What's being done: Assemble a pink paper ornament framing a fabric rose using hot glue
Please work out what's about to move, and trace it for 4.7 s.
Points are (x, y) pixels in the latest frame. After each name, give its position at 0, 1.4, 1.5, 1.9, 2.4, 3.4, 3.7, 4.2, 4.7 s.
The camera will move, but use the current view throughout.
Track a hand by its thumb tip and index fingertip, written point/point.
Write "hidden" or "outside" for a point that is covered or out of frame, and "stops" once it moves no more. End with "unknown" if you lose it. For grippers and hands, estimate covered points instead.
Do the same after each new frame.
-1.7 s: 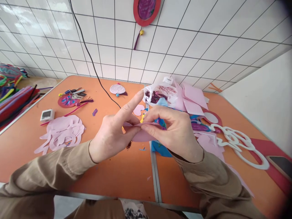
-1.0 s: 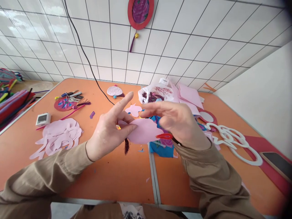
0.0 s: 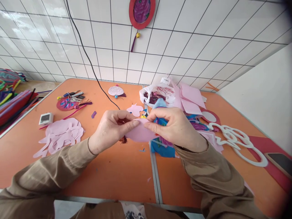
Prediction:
pink paper rose ornament: (141, 131) (143, 119) (142, 118) (136, 106) (143, 109) (137, 98) (137, 107) (130, 117) (127, 120)
left hand: (141, 121)/(138, 126) (137, 118)/(133, 102) (137, 117)/(132, 116) (126, 108)/(127, 111) (143, 141)/(142, 121) (131, 93)/(126, 103) (134, 104)/(129, 109) (126, 124)/(124, 123) (127, 132)/(126, 125)
right hand: (142, 123)/(148, 128) (148, 109)/(153, 115) (147, 107)/(149, 111) (156, 99)/(149, 113) (146, 113)/(158, 117) (143, 107)/(144, 107) (142, 117)/(146, 118) (140, 124)/(141, 129) (129, 131)/(132, 129)

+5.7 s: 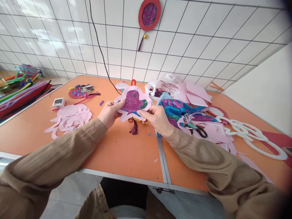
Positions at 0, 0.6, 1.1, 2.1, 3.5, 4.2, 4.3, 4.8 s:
pink paper rose ornament: (133, 102) (134, 99) (138, 93) (132, 97) (110, 84) (122, 89) (122, 89) (125, 91)
yellow hot glue gun: (141, 120) (141, 120) (141, 120) (141, 120) (180, 78) (160, 106) (159, 107) (156, 111)
left hand: (128, 99)/(127, 105) (125, 95)/(130, 105) (133, 106)/(130, 110) (134, 113)/(131, 114) (119, 97)/(119, 101) (127, 108)/(126, 107) (127, 108)/(126, 107) (129, 111)/(127, 109)
right hand: (137, 111)/(139, 117) (137, 111)/(140, 117) (139, 106)/(142, 111) (138, 112)/(139, 119) (167, 88)/(164, 83) (146, 113)/(150, 112) (146, 113)/(147, 114) (144, 116)/(152, 118)

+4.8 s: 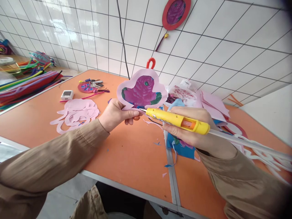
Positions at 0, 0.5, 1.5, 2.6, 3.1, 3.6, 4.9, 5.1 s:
pink paper rose ornament: (142, 92) (142, 91) (140, 91) (139, 89) (139, 88) (131, 86) (142, 93) (145, 96)
yellow hot glue gun: (177, 120) (168, 131) (166, 133) (169, 133) (184, 125) hidden (148, 132) (148, 132)
left hand: (144, 116)/(141, 112) (143, 115)/(138, 114) (145, 115)/(137, 113) (145, 112)/(140, 111) (144, 110)/(140, 110) (138, 102)/(135, 108) (145, 112)/(140, 115) (148, 116)/(141, 119)
right hand: (160, 123)/(170, 127) (163, 125)/(167, 129) (164, 124)/(177, 138) (169, 123)/(182, 139) (174, 118)/(176, 122) unknown

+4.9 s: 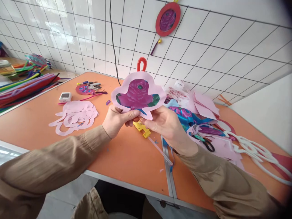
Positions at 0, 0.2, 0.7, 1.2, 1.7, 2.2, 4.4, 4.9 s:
pink paper rose ornament: (138, 94) (142, 97) (141, 97) (142, 100) (143, 101) (141, 105) (149, 107) (149, 102)
left hand: (142, 111)/(138, 115) (145, 115)/(138, 118) (141, 110)/(138, 118) (142, 107)/(136, 119) (138, 105)/(131, 119) (129, 95)/(130, 108) (142, 117)/(136, 118) (137, 104)/(132, 117)
right hand: (143, 120)/(140, 112) (137, 119)/(138, 119) (139, 117)/(141, 119) (141, 117)/(144, 121) (144, 113)/(143, 117) (145, 112)/(149, 121) unknown

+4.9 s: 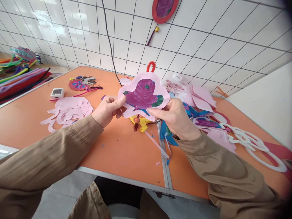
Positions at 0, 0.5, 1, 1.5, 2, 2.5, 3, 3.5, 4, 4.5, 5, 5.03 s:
pink paper rose ornament: (144, 95) (140, 95) (138, 96) (137, 96) (137, 97) (139, 94) (136, 98) (139, 98) (148, 97) (139, 101) (134, 101) (134, 101)
left hand: (131, 98)/(127, 112) (137, 111)/(134, 114) (136, 113)/(133, 115) (137, 112)/(133, 112) (136, 112)/(132, 113) (132, 104)/(131, 110) (135, 111)/(132, 106) unknown

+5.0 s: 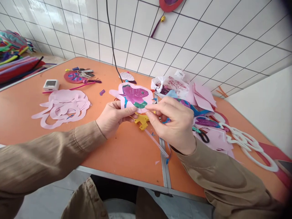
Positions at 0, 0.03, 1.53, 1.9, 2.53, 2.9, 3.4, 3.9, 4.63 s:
pink paper rose ornament: (136, 96) (135, 97) (140, 99) (138, 96) (130, 81) (124, 72) (127, 72) (137, 82) (152, 92)
yellow hot glue gun: (142, 121) (142, 121) (142, 121) (142, 121) (139, 120) (156, 112) (220, 84) (189, 97) (199, 99)
left hand: (142, 108)/(137, 110) (142, 108)/(137, 111) (146, 115)/(141, 117) (146, 115)/(140, 117) (137, 98)/(131, 105) (131, 91)/(127, 99) (133, 92)/(127, 100) (139, 103)/(134, 110) (119, 79)/(115, 103)
right hand: (150, 110)/(144, 110) (150, 110)/(144, 112) (161, 107)/(173, 123) (158, 112)/(167, 123) (150, 120)/(137, 115) (160, 116)/(152, 111) (206, 92)/(185, 93) (173, 111)/(160, 105) (176, 114)/(163, 101)

